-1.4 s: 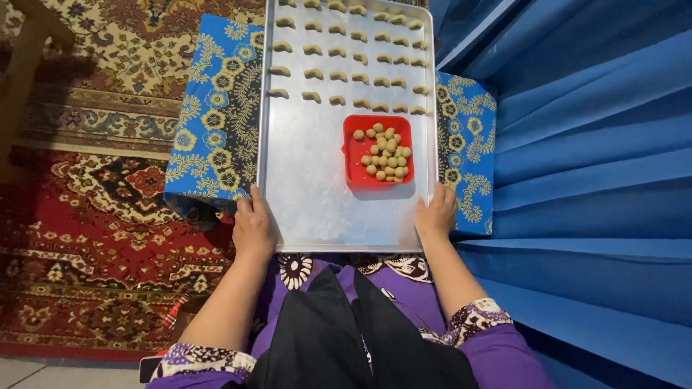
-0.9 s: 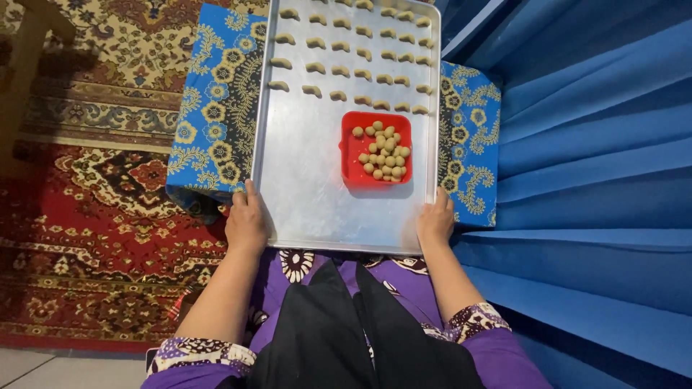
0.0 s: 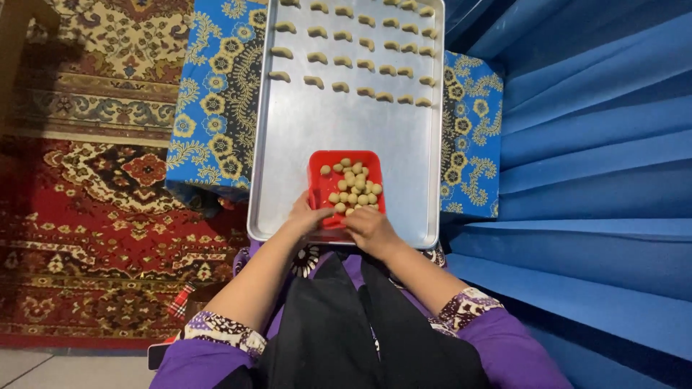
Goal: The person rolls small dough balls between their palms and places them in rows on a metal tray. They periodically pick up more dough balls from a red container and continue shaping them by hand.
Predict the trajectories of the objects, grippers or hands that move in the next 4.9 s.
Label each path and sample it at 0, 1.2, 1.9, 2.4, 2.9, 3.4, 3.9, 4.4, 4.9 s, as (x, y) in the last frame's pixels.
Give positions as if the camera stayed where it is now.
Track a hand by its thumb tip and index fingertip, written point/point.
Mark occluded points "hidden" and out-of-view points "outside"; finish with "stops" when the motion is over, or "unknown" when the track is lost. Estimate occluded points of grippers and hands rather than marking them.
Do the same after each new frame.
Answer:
red square plastic container: (346, 188) (344, 181) (329, 181) (333, 185) (333, 179) (330, 176) (324, 172) (313, 160) (386, 170)
bunch of small dough balls: (355, 187) (350, 186) (350, 195) (344, 191) (337, 187) (350, 193) (370, 200) stops
left hand: (335, 209)/(320, 193) (326, 205)/(311, 180) (312, 201)/(299, 183) (312, 210)/(300, 184) (317, 207)/(301, 180) (313, 203)/(299, 177) (310, 205)/(294, 175) (307, 196)/(283, 169) (364, 190)/(354, 166)
right hand: (349, 229)/(343, 222) (337, 208)/(358, 160) (368, 207)/(363, 188) (314, 194)/(313, 165) (322, 212)/(339, 183) (353, 213)/(355, 187) (330, 198)/(339, 182) (367, 199)/(370, 195) (405, 191)/(407, 187)

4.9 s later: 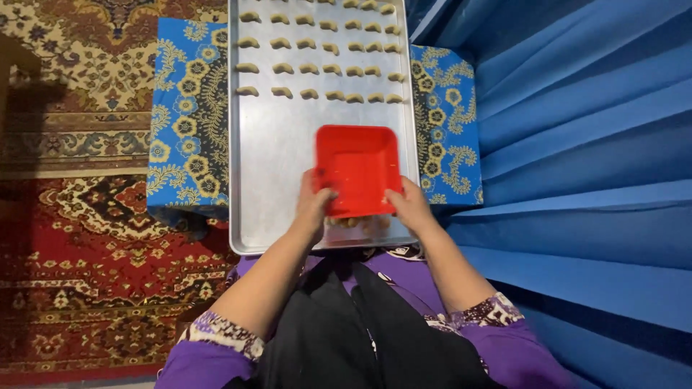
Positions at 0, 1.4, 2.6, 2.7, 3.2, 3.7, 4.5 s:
red square plastic container: (358, 171) (446, 147) stops
left hand: (337, 193)/(327, 170) (271, 181)/(291, 178) (256, 187)/(292, 178) (257, 184)/(293, 175) (259, 174)/(303, 167) (279, 197)/(310, 179) (293, 202)/(313, 193)
right hand: (383, 188)/(385, 185) (308, 195)/(307, 186) (269, 232)/(290, 179) (271, 213)/(298, 158) (267, 260)/(272, 192) (276, 207)/(302, 160) (255, 251)/(281, 189)

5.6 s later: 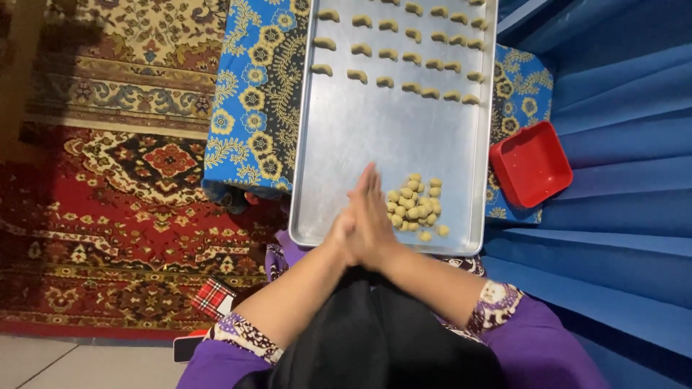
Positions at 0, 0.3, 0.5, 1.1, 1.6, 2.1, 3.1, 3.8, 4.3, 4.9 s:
left hand: (354, 186)/(384, 183) (349, 188)/(380, 185) (350, 187)/(381, 185) (345, 178)/(387, 180) (353, 207)/(379, 184) (350, 178)/(382, 177) (332, 180)/(380, 180) (344, 181)/(376, 175) (336, 174)/(381, 176) (341, 188)/(389, 187)
right hand: (340, 218)/(366, 171) (335, 242)/(357, 186) (344, 201)/(373, 159) (337, 223)/(372, 169) (346, 201)/(374, 152) (336, 251)/(351, 185) (339, 227)/(369, 168) (358, 201)/(386, 152) (330, 246)/(349, 188) (360, 200)/(391, 159)

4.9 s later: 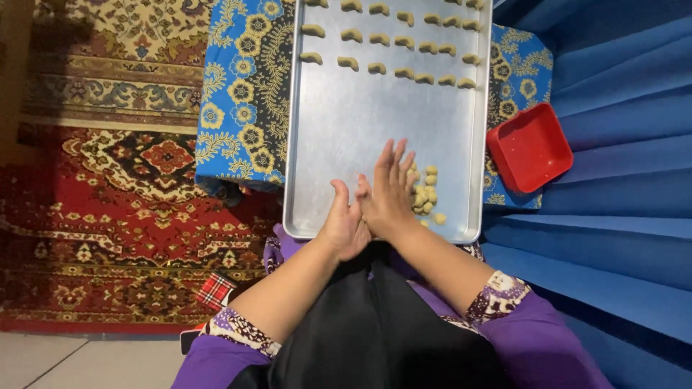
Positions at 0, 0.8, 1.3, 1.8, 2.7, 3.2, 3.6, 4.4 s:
small piece of dough: hidden hidden hidden hidden hidden (438, 276) (432, 252) (433, 231)
left hand: (330, 181)/(380, 178) (419, 190)/(455, 192) (423, 252)/(458, 196) (399, 204)/(452, 194) (397, 218)/(444, 191) (404, 257)/(458, 192) (367, 201)/(422, 189) (413, 199)/(402, 178)
right hand: (352, 193)/(381, 149) (414, 217)/(455, 162) (408, 288)/(434, 209) (399, 289)/(431, 217) (409, 247)/(456, 186) (405, 252)/(444, 174) (424, 260)/(432, 237) (421, 230)/(414, 225)

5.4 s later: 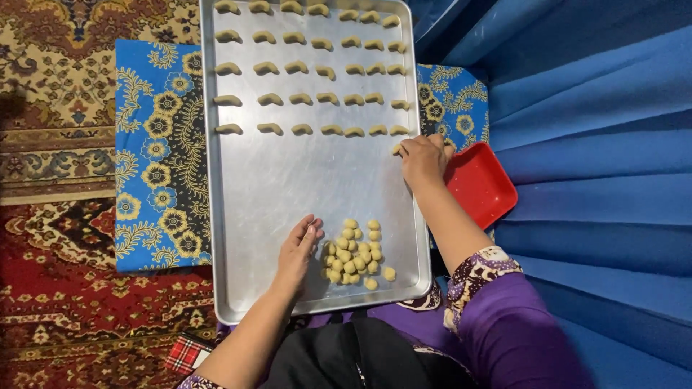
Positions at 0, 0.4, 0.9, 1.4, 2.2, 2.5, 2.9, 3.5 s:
left hand: (313, 228)/(311, 217) (311, 226)/(312, 217) (317, 231)/(317, 223) (328, 239)/(323, 229) (320, 280)/(386, 266) (317, 286)/(372, 264) (308, 286)/(364, 257) (315, 283)/(377, 266)
right hand: (393, 149)/(410, 147) (397, 151)/(405, 149) (377, 209)/(383, 201) (360, 238)/(362, 226) (328, 323)/(354, 250) (336, 294)/(371, 235) (317, 339)/(352, 270) (329, 330)/(359, 251)

